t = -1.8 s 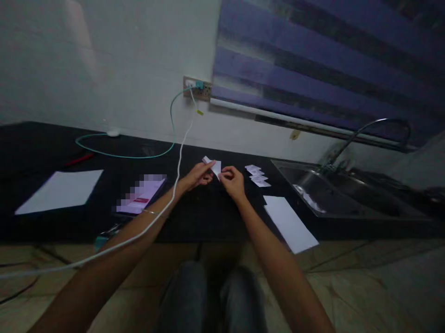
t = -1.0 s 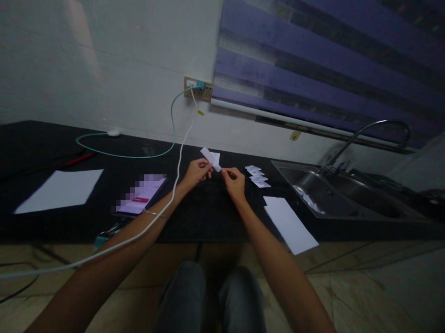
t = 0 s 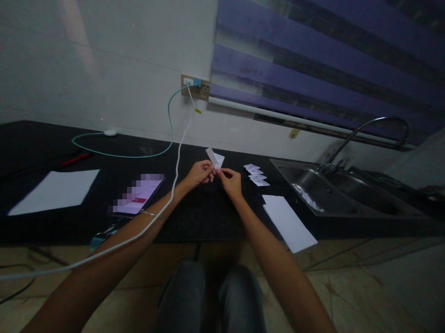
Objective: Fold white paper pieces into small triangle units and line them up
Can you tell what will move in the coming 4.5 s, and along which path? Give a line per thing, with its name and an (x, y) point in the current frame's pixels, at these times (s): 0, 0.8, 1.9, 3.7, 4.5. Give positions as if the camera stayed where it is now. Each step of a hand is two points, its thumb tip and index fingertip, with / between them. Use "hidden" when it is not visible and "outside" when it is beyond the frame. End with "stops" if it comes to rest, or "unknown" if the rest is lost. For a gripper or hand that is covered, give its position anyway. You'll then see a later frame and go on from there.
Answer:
small folded white paper: (216, 160) (211, 163) (214, 182) (225, 174) (216, 170)
left hand: (221, 166)/(214, 171) (212, 157)/(210, 165) (220, 174)/(219, 181) (222, 178)/(220, 181) (209, 161)/(207, 171)
right hand: (217, 170)/(216, 171) (211, 175)/(209, 176) (221, 175)/(220, 178) (230, 169)/(229, 172) (221, 171)/(220, 176)

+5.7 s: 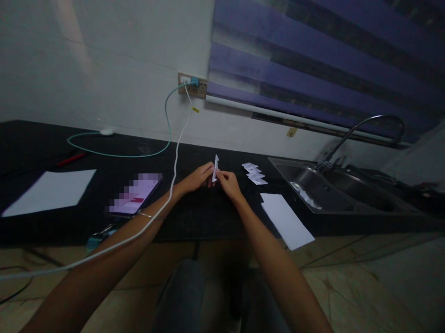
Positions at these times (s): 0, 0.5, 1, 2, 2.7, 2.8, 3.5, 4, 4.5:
left hand: (217, 168)/(215, 174) (217, 171)/(215, 176) (222, 176)/(222, 174) (218, 170)/(215, 177) (217, 169)/(213, 182) (217, 169)/(212, 182) (216, 169)/(213, 184) (214, 165)/(215, 167) (215, 177)/(217, 164)
right hand: (216, 170)/(216, 182) (215, 170)/(218, 177) (219, 176)/(220, 177) (222, 165)/(218, 169) (219, 169)/(218, 170) (217, 170)/(217, 171) (217, 170)/(217, 169) (216, 172)/(217, 165) (219, 172)/(220, 164)

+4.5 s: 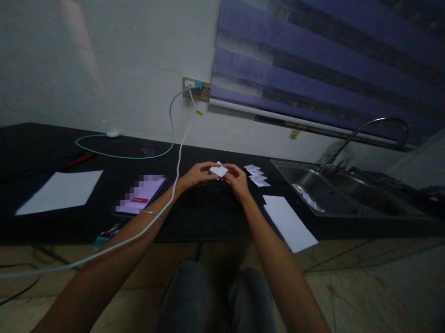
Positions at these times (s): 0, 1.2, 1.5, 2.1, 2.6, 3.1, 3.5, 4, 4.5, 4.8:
left hand: (218, 178)/(220, 166) (214, 172)/(219, 169) (216, 173)/(220, 171) (214, 168)/(213, 169) (218, 170)/(219, 174) (218, 171)/(219, 168) (219, 174)/(218, 173) (219, 171)/(218, 159) (217, 169)/(217, 174) (217, 168)/(219, 169)
right hand: (222, 173)/(223, 166) (220, 174)/(219, 167) (218, 174)/(217, 169) (220, 172)/(221, 170) (220, 172)/(221, 172) (220, 173)/(221, 170) (218, 174)/(219, 175) (220, 171)/(226, 169) (219, 174)/(219, 171) (218, 174)/(218, 176)

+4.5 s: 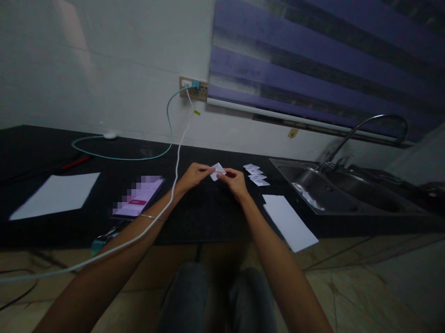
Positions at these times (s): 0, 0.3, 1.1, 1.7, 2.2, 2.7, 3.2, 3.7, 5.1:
left hand: (216, 170)/(216, 175) (216, 168)/(218, 169) (217, 174)/(216, 167) (216, 171)/(218, 167) (213, 167)/(215, 166) (220, 170)/(214, 183) (215, 166)/(209, 184) (220, 174)/(216, 183) (219, 174)/(218, 174)

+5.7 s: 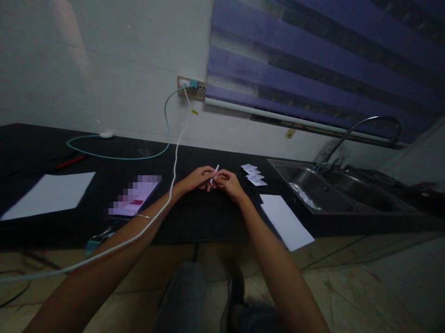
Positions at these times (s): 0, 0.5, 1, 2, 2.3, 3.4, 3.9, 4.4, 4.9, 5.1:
left hand: (218, 175)/(217, 177) (217, 173)/(215, 176) (217, 171)/(216, 167) (218, 174)/(210, 188) (216, 175)/(212, 184) (208, 160)/(208, 163) (216, 167)/(213, 177) (214, 168)/(210, 180) (213, 160)/(212, 180) (214, 167)/(213, 176)
right hand: (212, 177)/(215, 178) (213, 178)/(216, 178) (221, 173)/(216, 170) (213, 174)/(215, 177) (213, 175)/(213, 181) (222, 168)/(223, 170) (221, 169)/(222, 170) (216, 172)/(219, 169) (216, 172)/(218, 171) (215, 174)/(215, 174)

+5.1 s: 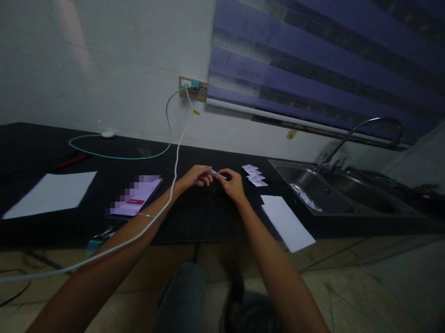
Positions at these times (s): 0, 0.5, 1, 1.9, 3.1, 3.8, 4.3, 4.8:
small folded white paper: (217, 175) (217, 179) (219, 180) (260, 186) (261, 188) (263, 188) (263, 188) hidden
flat white paper sheet: (289, 226) (289, 226) (289, 226) (289, 226) (289, 226) (289, 226) (284, 226) (255, 189)
left hand: (215, 168)/(214, 176) (217, 174)/(216, 182) (220, 179)/(218, 183) (219, 183)/(219, 183) (218, 182)/(218, 186) (217, 182)/(217, 186) (218, 183)/(218, 185) (213, 162)/(222, 176)
right hand: (216, 175)/(216, 174) (218, 182)/(214, 178) (217, 183)/(217, 181) (264, 190)/(260, 190) (268, 189)/(267, 189) (276, 210)/(278, 218) (274, 207)/(285, 218) (266, 170)/(269, 176)

